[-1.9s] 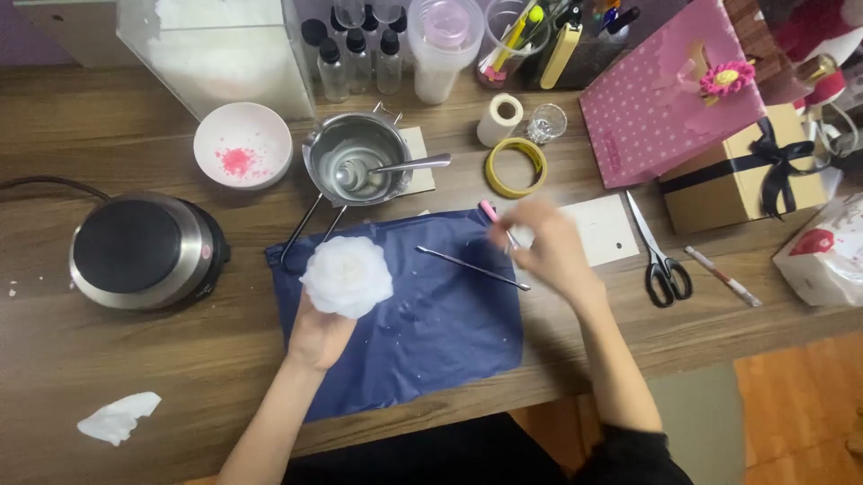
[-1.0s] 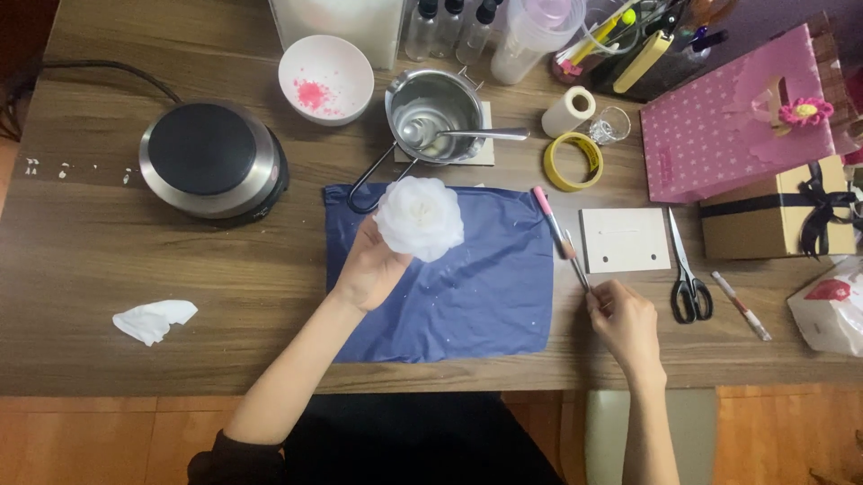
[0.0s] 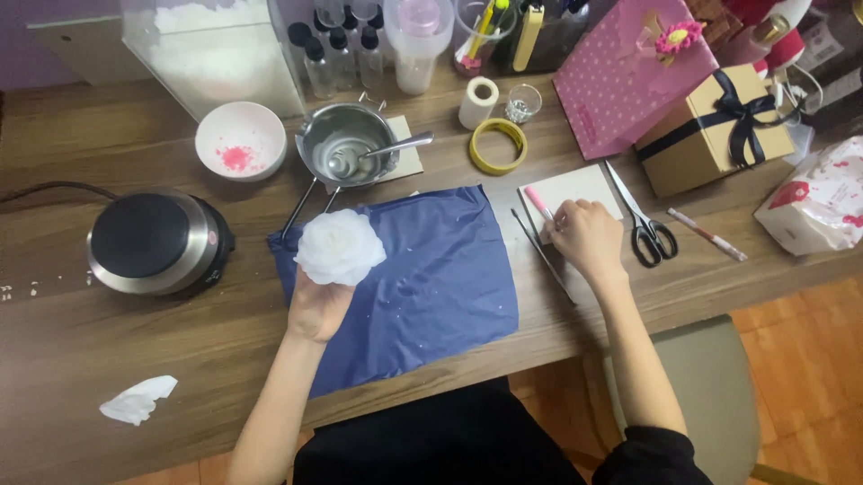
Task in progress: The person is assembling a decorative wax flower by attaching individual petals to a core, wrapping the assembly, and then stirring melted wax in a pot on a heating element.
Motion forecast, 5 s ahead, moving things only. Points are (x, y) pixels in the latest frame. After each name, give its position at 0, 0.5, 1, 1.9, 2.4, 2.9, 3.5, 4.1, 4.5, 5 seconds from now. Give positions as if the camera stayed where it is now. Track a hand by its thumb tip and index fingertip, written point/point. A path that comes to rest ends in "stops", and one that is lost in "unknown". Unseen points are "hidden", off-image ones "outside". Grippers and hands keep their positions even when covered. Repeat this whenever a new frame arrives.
white wax flower: (340, 248) (368, 246) (366, 259) (364, 271) (356, 263) (369, 254) (372, 254) (371, 259) (372, 263) (375, 266)
small clear glass cup: (523, 102) (523, 102) (526, 105) (437, 257) (409, 254) (402, 247) (391, 237) stops
left hand: (324, 268)/(323, 219) (363, 267)/(356, 223) (356, 276)/(363, 232) (365, 278)/(361, 246) (358, 280)/(346, 255) (365, 271)/(376, 236) (369, 265)/(378, 239) (371, 272)/(379, 248) (371, 278)/(380, 249) (377, 285)/(386, 254)
right hand: (552, 228)/(561, 223) (511, 141)/(515, 131) (511, 112)/(543, 100) (444, 287)/(436, 237) (403, 289)/(412, 243) (398, 237)/(388, 235) (399, 243)/(397, 240) (395, 243)/(391, 237) (399, 249)/(397, 249) (402, 251)/(396, 252)

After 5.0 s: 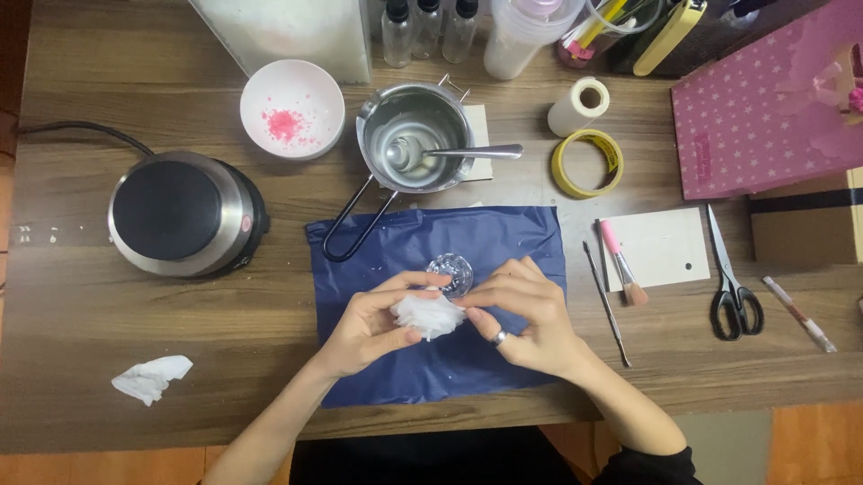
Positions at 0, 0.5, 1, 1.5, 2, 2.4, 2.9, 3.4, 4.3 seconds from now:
white wax flower: (429, 314) (432, 324) (433, 324) (436, 326) (429, 294) (414, 278) (414, 280) (412, 305) (408, 329)
left hand: (426, 334)/(442, 295) (427, 340)/(437, 329) (420, 332)/(448, 340) (419, 330)/(445, 333) (406, 291)/(426, 276) (367, 277)/(403, 263) (375, 292)/(405, 265) (394, 274)/(415, 259) (405, 283)/(433, 310)
right hand: (466, 310)/(457, 306) (494, 318)/(465, 316) (485, 338)/(456, 317) (488, 343)/(462, 334) (502, 282)/(499, 242) (484, 277)/(484, 271) (442, 317)/(454, 266) (440, 326)/(441, 264) (438, 336)/(416, 334)

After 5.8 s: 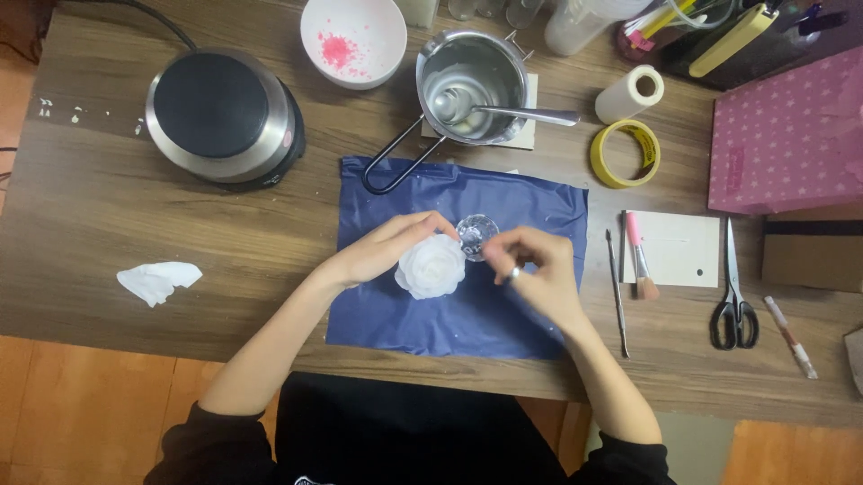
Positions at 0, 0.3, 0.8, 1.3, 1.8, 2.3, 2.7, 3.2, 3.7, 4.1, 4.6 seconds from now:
white wax flower: (430, 265) (431, 268) (453, 267) (445, 256) (419, 245) (408, 248) (406, 248) (413, 247) (416, 245) (423, 251) (441, 261)
small clear glass cup: (476, 237) (476, 237) (476, 237) (476, 237) (476, 237) (476, 237) (476, 236) (459, 245) stops
left hand: (436, 213)/(458, 240) (436, 217)/(460, 251) (444, 221)/(448, 234) (458, 284)/(464, 251) (456, 253)/(435, 228) (448, 238)/(432, 243) (438, 241)/(427, 247) (458, 229)/(430, 252) (435, 239)/(442, 247) (462, 239)/(436, 243) (476, 261)/(451, 254)
right hand: (486, 252)/(487, 247) (448, 283)/(445, 275) (475, 265)/(474, 266) (469, 262)/(474, 264) (550, 204)/(543, 214) (533, 206)/(526, 214) (467, 263)/(481, 212) (438, 271)/(458, 220) (474, 270)/(484, 232) (491, 265)/(494, 258) (480, 271)/(467, 268)

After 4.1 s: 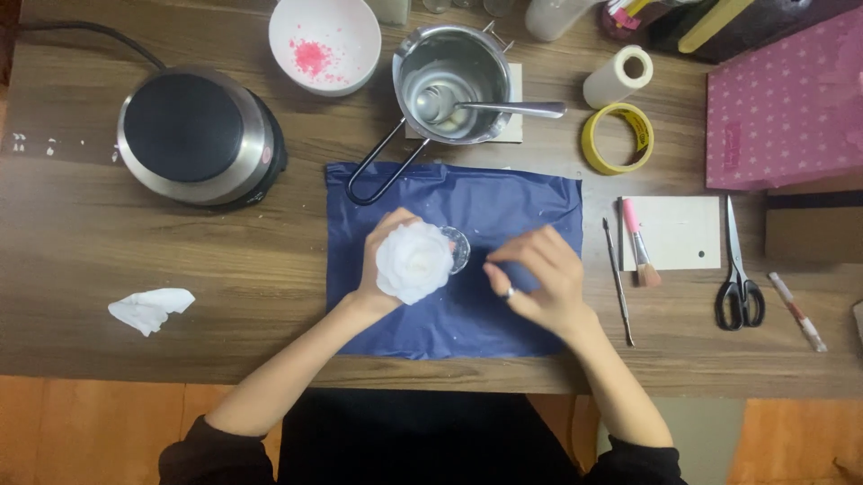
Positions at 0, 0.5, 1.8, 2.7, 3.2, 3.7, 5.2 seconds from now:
white wax flower: (414, 261) (435, 270) (516, 224) (556, 183) (644, 153) (648, 47) (632, 62)
small clear glass cup: (452, 249) (452, 249) (452, 249) (379, 245) (356, 244) (356, 247) (349, 246)
left hand: (452, 246)/(427, 251) (468, 268)/(443, 261) (412, 296)/(417, 211) (404, 261)/(399, 206) (385, 258)/(371, 206) (382, 261)/(368, 210) (378, 264)/(363, 212)
right hand: (484, 269)/(487, 262) (473, 278)/(459, 276) (533, 218)/(540, 222) (574, 188)/(583, 185) (679, 152)/(685, 157) (685, 53)/(692, 55) (661, 61)/(668, 62)

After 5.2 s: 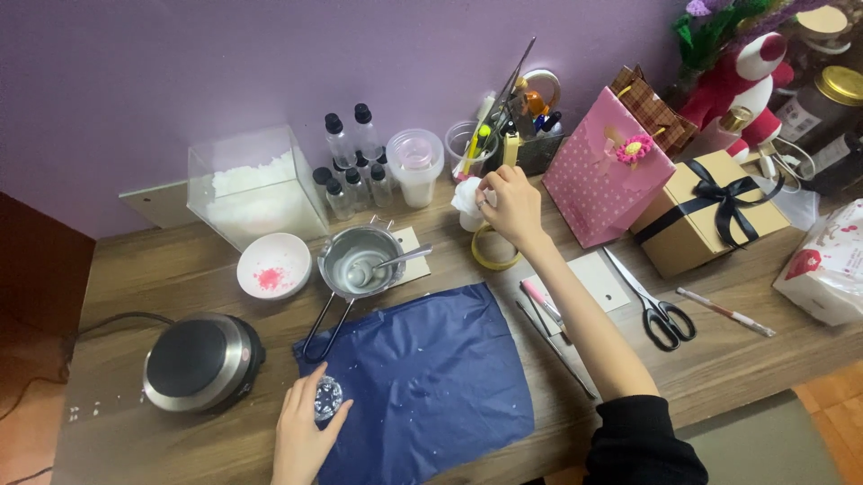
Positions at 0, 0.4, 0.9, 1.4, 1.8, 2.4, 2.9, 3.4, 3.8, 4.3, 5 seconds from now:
small clear glass cup: (325, 397) (330, 406) (357, 380) (369, 378) (394, 350) hidden hidden hidden hidden hidden hidden
dark blue plastic sheet: (418, 387) (418, 387) (417, 382) (451, 353) (492, 327) (437, 314) (394, 368) (401, 377) (413, 365) stops
left hand: (348, 403)/(327, 365) (353, 412)/(328, 370) (372, 393)/(362, 347) (379, 392)/(371, 346) (404, 366)/(396, 325) (374, 423)/(338, 436) (366, 445)/(364, 434) outside (382, 404)/(369, 376) (343, 404)/(340, 406) (385, 377)/(388, 376)
right hand: (481, 193)/(485, 192) (450, 296)/(446, 296) (401, 333)/(405, 300) (449, 299)/(452, 289) (493, 294)/(489, 283) (455, 254)/(461, 254) (379, 309)/(390, 296) (399, 382)/(383, 360) (393, 375)/(381, 353) (395, 371)/(396, 358) (416, 366)/(398, 355)

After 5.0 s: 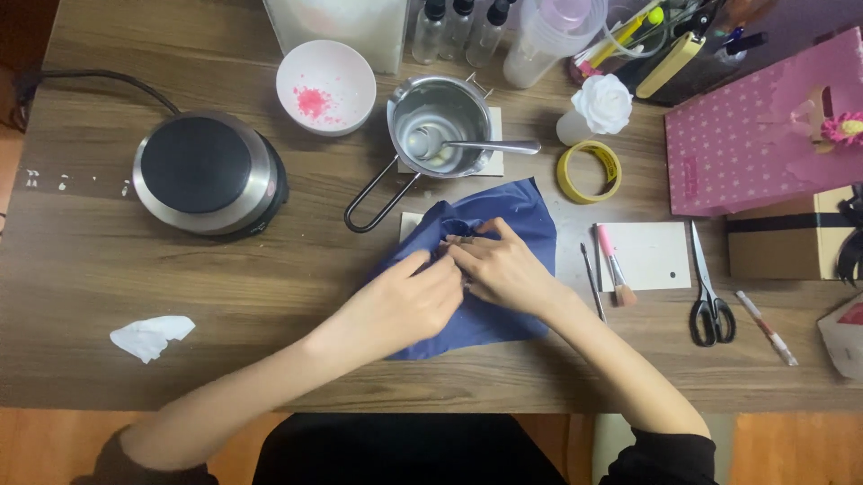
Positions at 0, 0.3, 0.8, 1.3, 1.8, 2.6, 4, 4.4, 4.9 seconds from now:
dark blue plastic sheet: (462, 269) (460, 269) (458, 272) (464, 270) (469, 259) (464, 265) (505, 269) (502, 269) (478, 270)
left hand: (444, 284)/(446, 284) (435, 268)/(455, 250) (418, 207)/(445, 179) (391, 190)/(386, 197) (391, 182)/(396, 170) (453, 292)/(453, 249) (465, 293)/(484, 250) (468, 295)/(468, 249) (467, 298)/(464, 254)
right hand: (463, 277)/(451, 260) (479, 268)/(470, 257) (499, 237)/(501, 223) (519, 226)/(524, 229) (511, 229)/(516, 213) (463, 270)/(457, 248) (600, 210)/(603, 224) (579, 178)/(588, 202) (526, 206)/(536, 198)

